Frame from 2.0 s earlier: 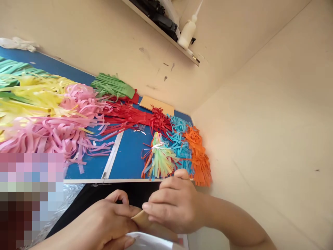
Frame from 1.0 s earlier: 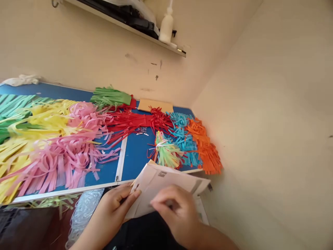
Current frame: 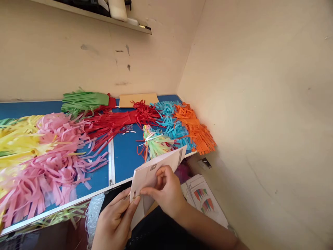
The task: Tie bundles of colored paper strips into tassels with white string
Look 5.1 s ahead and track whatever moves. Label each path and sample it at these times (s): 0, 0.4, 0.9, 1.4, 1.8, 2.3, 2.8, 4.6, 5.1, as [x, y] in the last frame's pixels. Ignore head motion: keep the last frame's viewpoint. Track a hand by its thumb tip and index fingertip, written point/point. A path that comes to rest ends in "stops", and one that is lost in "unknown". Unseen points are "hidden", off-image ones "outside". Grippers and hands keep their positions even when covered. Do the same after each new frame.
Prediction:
white packet printed with colorful tassels: [153, 179] [156, 191] [151, 193] [116, 213] [100, 130] [99, 161] [101, 157] [115, 163] [139, 169]
brown paper envelope: [152, 207] [169, 204] [155, 205] [94, 186] [90, 165] [87, 146] stops
left hand: [139, 200]/[143, 199] [141, 200]/[144, 198] [140, 198]/[144, 186] [96, 216]/[99, 208] unknown
right hand: [140, 189]/[154, 180] [153, 180]/[159, 161] [151, 182]/[157, 163] [158, 203]/[154, 190] [151, 159]/[140, 146] [140, 172]/[134, 174] [154, 136]/[149, 123] [121, 172]/[124, 164] unknown

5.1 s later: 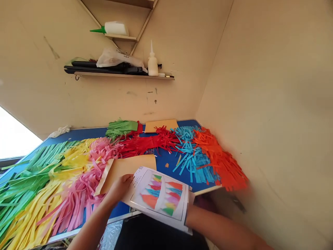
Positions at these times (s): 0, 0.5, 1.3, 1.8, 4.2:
white packet printed with colorful tassels: [160, 197] [147, 193] [176, 161] stops
brown paper envelope: [124, 172] [124, 172] [129, 172] [130, 173] [156, 224]
left hand: [135, 174]/[136, 177] [127, 191]/[128, 189] [117, 160]/[114, 158] [104, 183]/[105, 181] [137, 226]/[136, 218]

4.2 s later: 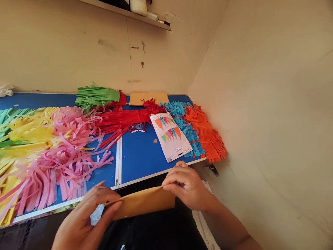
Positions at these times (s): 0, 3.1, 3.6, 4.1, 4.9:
white packet printed with colorful tassels: [171, 136] [169, 137] [162, 156] [136, 185] [140, 186]
brown paper envelope: [143, 202] [95, 164] stops
left hand: [121, 205]/[119, 196] [151, 140]/[146, 133] [152, 166]/[146, 155] unknown
right hand: [163, 184]/[162, 190] [182, 134]/[186, 134] [171, 158]/[174, 138] [150, 187]/[155, 162] [158, 181]/[158, 161]

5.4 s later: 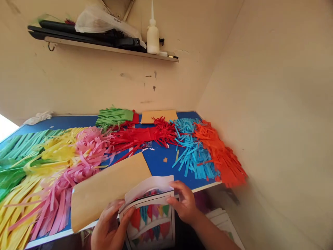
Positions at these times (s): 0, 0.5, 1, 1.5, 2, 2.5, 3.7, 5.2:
right hand: [169, 201]/[169, 187] [171, 199]/[168, 187] [170, 192]/[168, 186] [170, 189]/[167, 183] [170, 188]/[167, 173] [162, 191]/[155, 187] [168, 182]/[157, 182] [164, 210]/[160, 199]

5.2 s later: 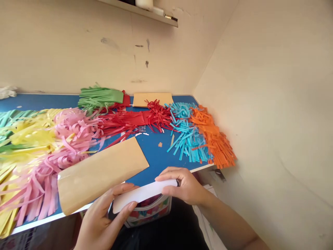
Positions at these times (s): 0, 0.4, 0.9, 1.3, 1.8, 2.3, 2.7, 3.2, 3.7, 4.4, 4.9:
white packet printed with colorful tassels: [147, 204] [144, 208] [133, 219] [139, 223] [155, 209] [163, 207] [165, 209] [166, 210] [166, 210] [170, 212] [168, 212]
left hand: [134, 203]/[131, 189] [138, 205]/[137, 196] [123, 212]/[120, 191] [133, 197]/[132, 195] [152, 197]/[147, 184] [152, 192]/[151, 179] [150, 191]/[165, 176] [161, 197]/[170, 181] [171, 195]/[171, 184] [166, 204]/[168, 193] [161, 211]/[164, 201]
right hand: [159, 193]/[154, 183] [153, 196]/[148, 192] [140, 202]/[133, 202] [140, 204]/[143, 207] [159, 191]/[158, 188] [170, 191]/[164, 185] [166, 196]/[164, 185] [164, 200]/[168, 173] [162, 201]/[167, 177] [163, 205]/[164, 180] [163, 207]/[160, 188]

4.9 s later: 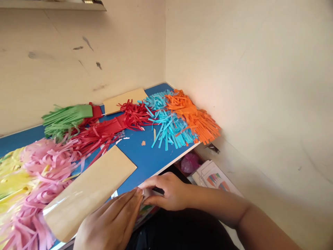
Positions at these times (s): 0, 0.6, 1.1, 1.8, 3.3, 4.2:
white packet printed with colorful tassels: [146, 210] [136, 206] [125, 210] [132, 201] hidden outside
brown paper envelope: [89, 192] [89, 192] [89, 192] [96, 194] [110, 202] [133, 190]
left hand: [130, 215]/[141, 201] [111, 221]/[123, 205] [105, 213]/[106, 207] [32, 231]/[34, 233] [20, 234]/[50, 187] [81, 187]/[98, 187]
right hand: [142, 207]/[138, 189] [147, 193]/[147, 188] [144, 182]/[143, 182] [143, 157]/[143, 158] [99, 213]/[101, 195] [94, 182]/[87, 179]

